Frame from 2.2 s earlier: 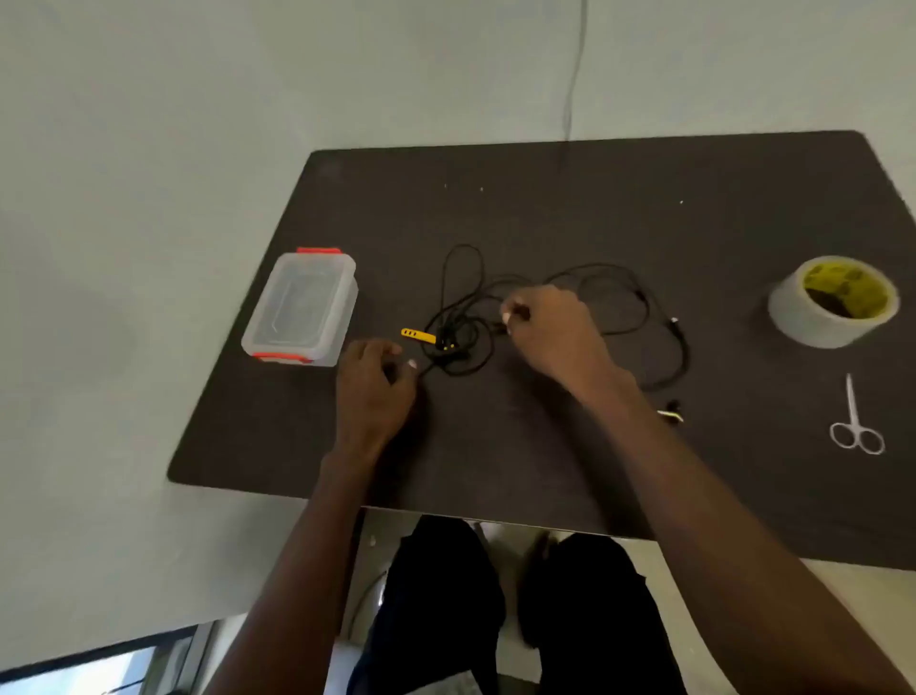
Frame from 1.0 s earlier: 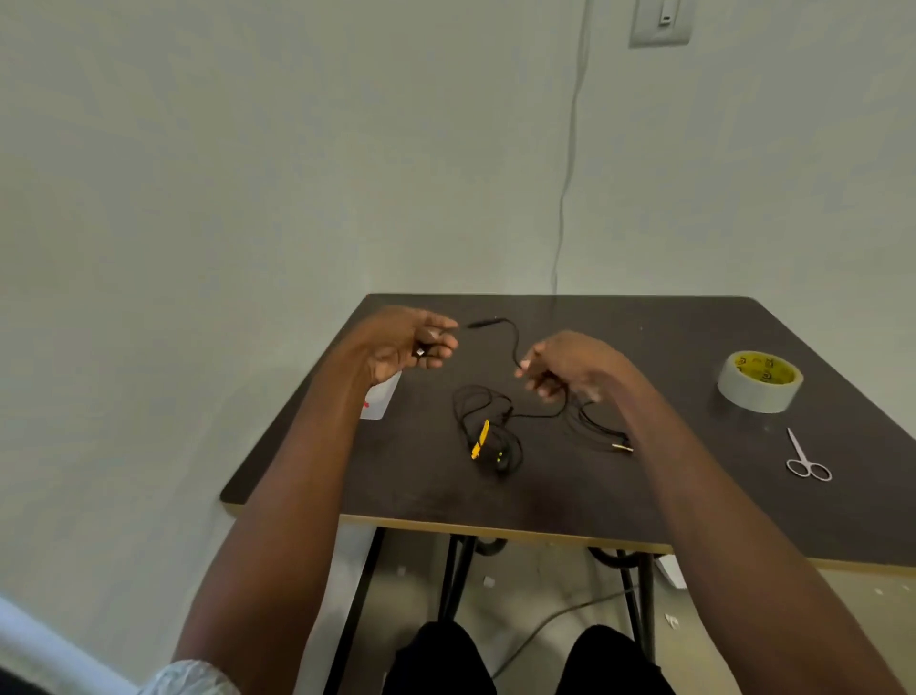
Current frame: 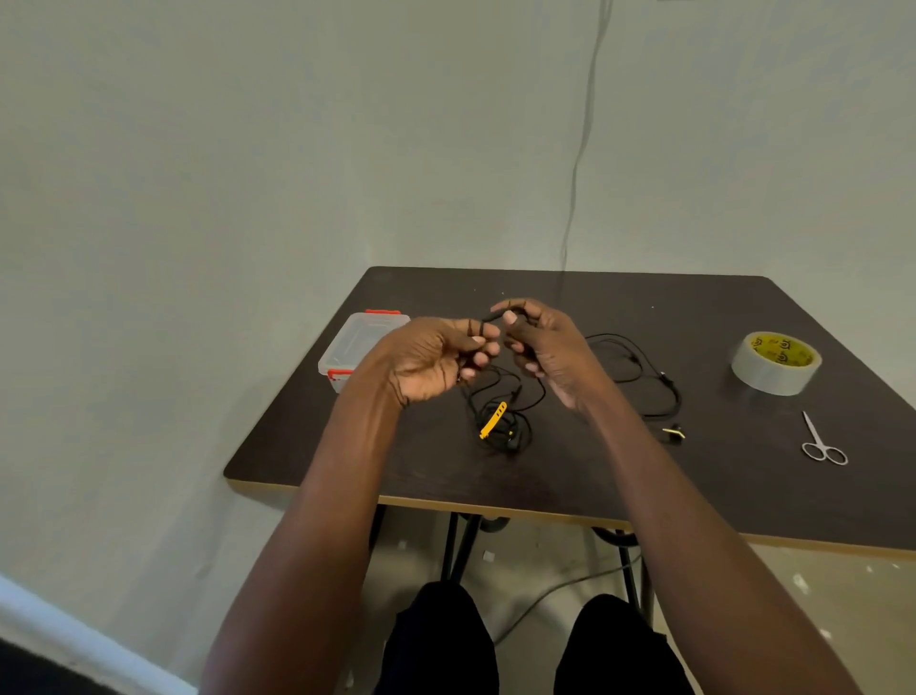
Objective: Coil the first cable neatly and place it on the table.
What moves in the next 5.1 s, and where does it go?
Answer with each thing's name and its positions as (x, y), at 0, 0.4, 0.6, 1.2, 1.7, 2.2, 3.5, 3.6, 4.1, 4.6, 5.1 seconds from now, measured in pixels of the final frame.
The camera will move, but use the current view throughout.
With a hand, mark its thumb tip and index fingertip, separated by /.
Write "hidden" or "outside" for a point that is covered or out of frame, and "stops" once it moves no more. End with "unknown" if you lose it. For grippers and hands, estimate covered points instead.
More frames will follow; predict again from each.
black earphone cable with yellow strap: (501, 410) (495, 410) (494, 402) (514, 383) (509, 380) (499, 401) (504, 380) (500, 381) (473, 389) (545, 355) (557, 340)
left hand: (481, 349)/(499, 338) (459, 252)/(468, 239) (472, 265)/(486, 254) (488, 280)/(510, 302) (484, 267)/(500, 287) (433, 229)/(439, 215) (441, 269)/(458, 256) (444, 285)/(456, 265) (409, 245)/(411, 240) (422, 283)/(430, 297) (478, 315)/(483, 356)
right hand: (505, 312)/(494, 312) (482, 337)/(470, 359) (482, 316)/(474, 336) (525, 226)/(510, 247) (492, 270)/(486, 286) (468, 351)/(457, 353) (475, 305)/(471, 327) (471, 315)/(467, 337) (462, 360)/(465, 378) (501, 302)/(498, 314) (546, 264)/(531, 267)

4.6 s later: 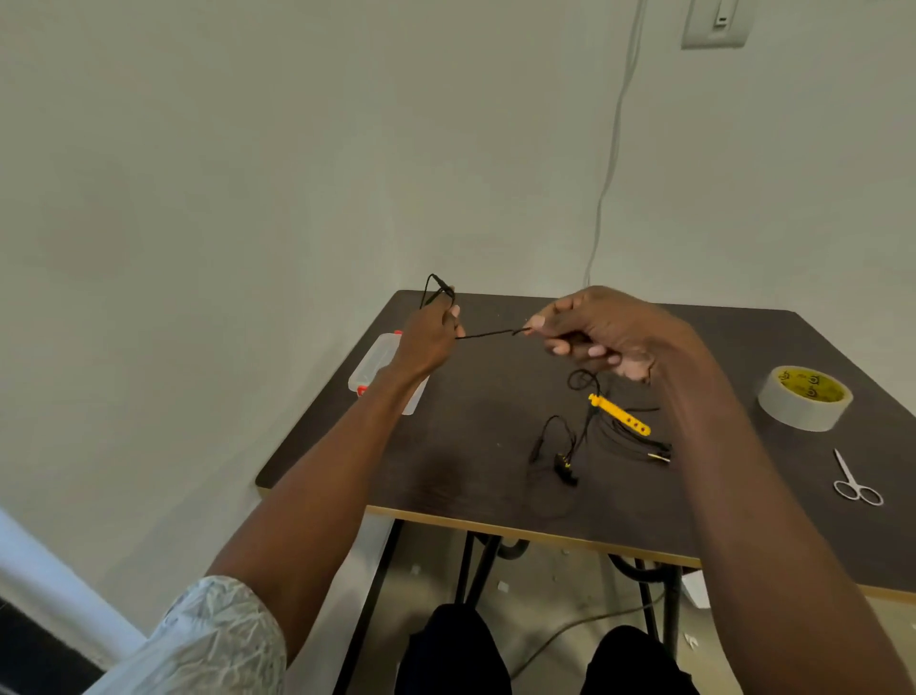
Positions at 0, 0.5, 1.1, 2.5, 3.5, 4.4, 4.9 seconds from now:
black earphone cable with yellow strap: (572, 380) (584, 366) (519, 392) (484, 326) (531, 280) (489, 335) (477, 350)
left hand: (453, 307)/(460, 320) (508, 339)/(511, 378) (481, 334)/(499, 342) (419, 244)/(430, 236) (495, 309)/(484, 338) (483, 303)/(484, 306) (452, 284)/(464, 276)
right hand: (532, 327)/(528, 339) (575, 292)/(559, 295) (510, 344)/(497, 322) (494, 337)/(487, 352) (553, 263)/(538, 272) (512, 344)/(513, 364) (492, 365)/(489, 381)

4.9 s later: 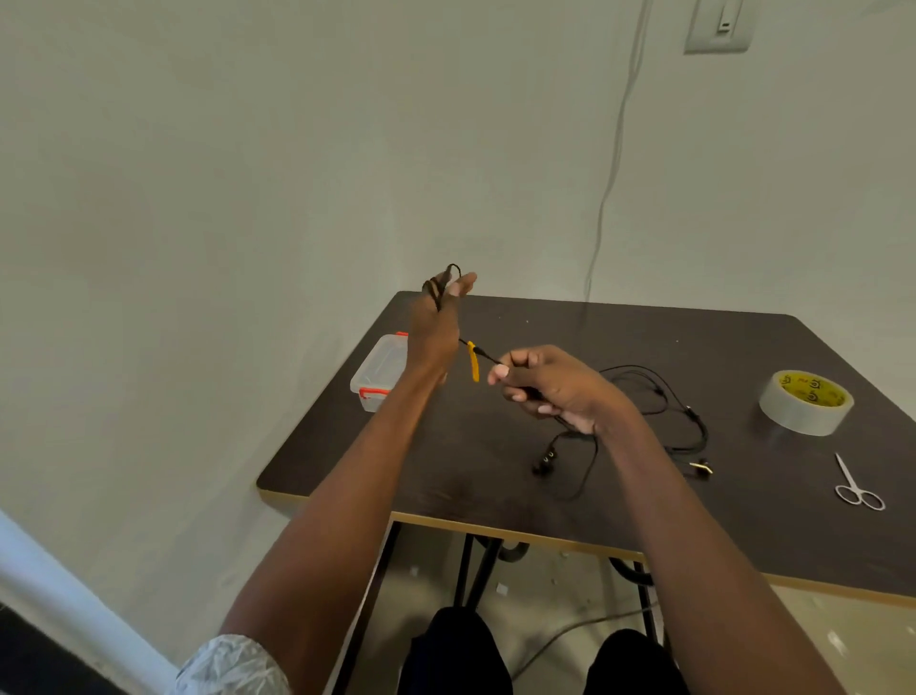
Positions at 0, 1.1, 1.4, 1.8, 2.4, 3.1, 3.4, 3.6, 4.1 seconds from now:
black earphone cable with yellow strap: (479, 353) (487, 313) (462, 314) (497, 336) (510, 343) (511, 338) (503, 339) (503, 343) (511, 350)
left hand: (455, 287)/(467, 279) (490, 293)/(499, 274) (460, 331)/(475, 286) (480, 343)/(513, 345) (497, 327)/(525, 324) (514, 326)/(506, 347) (507, 333)/(518, 342) (501, 330)/(511, 336) (509, 346)/(513, 348)
right hand: (495, 368)/(492, 384) (503, 363)/(494, 378) (498, 386)/(497, 396) (536, 295)/(527, 309) (517, 374)/(506, 349) (501, 362)/(490, 330) (502, 352)/(502, 337) (504, 343)/(511, 335) (526, 323)/(523, 326)

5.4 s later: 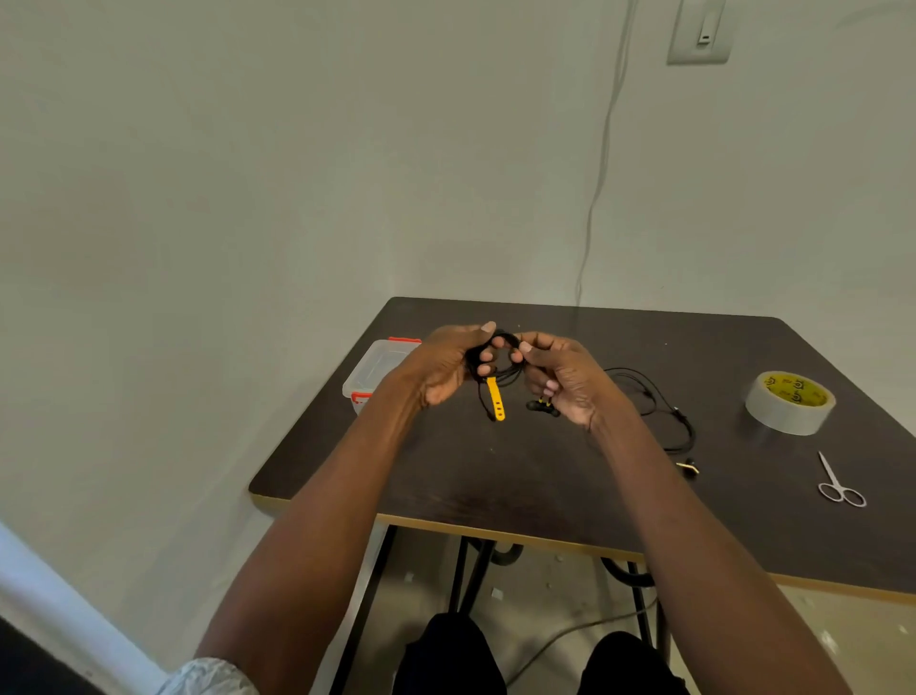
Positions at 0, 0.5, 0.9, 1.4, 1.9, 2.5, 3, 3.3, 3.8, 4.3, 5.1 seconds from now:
black earphone cable with yellow strap: (497, 361) (493, 362) (495, 352) (492, 351) (499, 354) (498, 356) (499, 365) (499, 363) (511, 376) (522, 380) (522, 375)
left hand: (492, 325)/(501, 347) (489, 326)/(495, 341) (498, 316)/(503, 336) (495, 313)/(498, 334) (501, 317)/(507, 338) (497, 319)/(502, 340) (500, 319)/(507, 342) (501, 317)/(508, 339) (512, 334)/(522, 356) (522, 341)/(530, 362) (521, 333)/(529, 356)
right hand: (520, 349)/(505, 348) (526, 356)/(512, 359) (515, 355)/(498, 345) (515, 342)/(514, 354) (516, 350)/(519, 343) (518, 351)/(512, 342) (510, 351)/(526, 333) (506, 343)/(521, 352) (531, 361)/(530, 362) (541, 353)/(539, 372) (536, 360)/(521, 350)

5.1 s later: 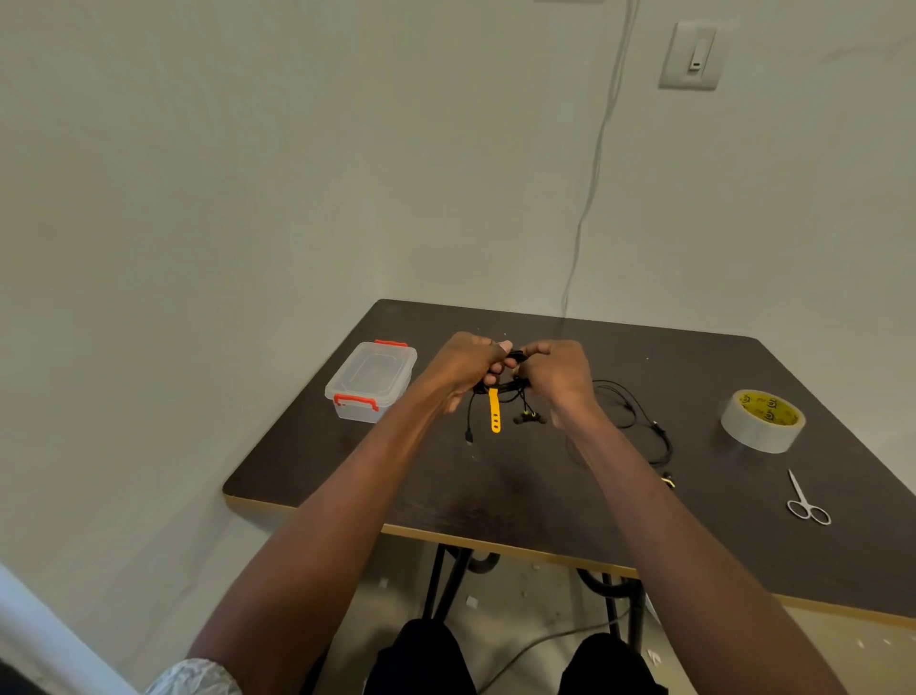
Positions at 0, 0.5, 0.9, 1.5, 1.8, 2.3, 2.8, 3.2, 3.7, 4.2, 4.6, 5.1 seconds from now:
black earphone cable with yellow strap: (507, 384) (504, 387) (494, 389) (483, 384) (495, 375) (491, 390) (476, 382) (476, 398) (476, 420) stops
left hand: (508, 343)/(514, 365) (507, 356)/(505, 368) (498, 364)/(504, 379) (485, 356)/(491, 361) (494, 344)/(494, 364) (480, 358)/(479, 378) (465, 349)/(470, 363) (474, 372)/(476, 376) (479, 400)/(483, 401) (469, 408)/(463, 409) (471, 401)/(461, 414) (466, 388)/(456, 412)
right hand: (521, 369)/(507, 359) (528, 383)/(513, 375) (509, 377)/(505, 375) (509, 365)/(503, 355) (523, 345)/(511, 349) (508, 363)/(506, 359) (512, 379)/(511, 384) (523, 399)/(503, 398) (495, 407)/(513, 417) (493, 412)/(502, 416) (496, 410)/(497, 414) (511, 400)/(501, 399)

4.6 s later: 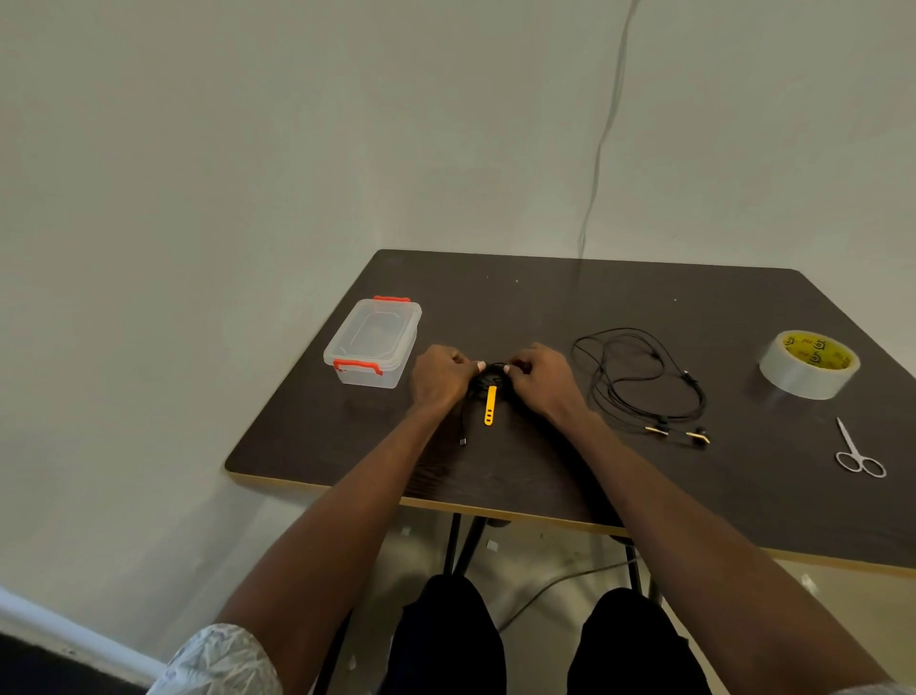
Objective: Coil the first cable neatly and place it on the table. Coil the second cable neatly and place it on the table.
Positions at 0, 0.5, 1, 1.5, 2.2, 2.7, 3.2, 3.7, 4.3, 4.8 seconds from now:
black earphone cable with yellow strap: (491, 381) (495, 379) (498, 377) (478, 374) (464, 376) stops
black earphone cable with gold earbuds: (638, 375) (638, 375) (638, 375) (638, 375) (638, 375) (654, 383) (655, 386) (663, 385) (655, 396) (705, 395)
left hand: (483, 360)/(472, 375) (477, 347)/(467, 374) (464, 370)/(484, 375) (448, 391)/(461, 389) (516, 365)/(533, 334) (625, 397)/(612, 429) (613, 405)/(587, 396) (616, 389)/(604, 363) (610, 355)/(622, 348) (702, 232)/(695, 241)
right hand: (510, 368)/(512, 372) (527, 357)/(516, 356) (544, 363)/(515, 356) (554, 375)/(535, 359) (590, 369)/(571, 356) (701, 412)/(689, 406) (670, 423)/(671, 426) (705, 376)/(722, 390) (711, 376)/(713, 380) (707, 266)/(712, 245)

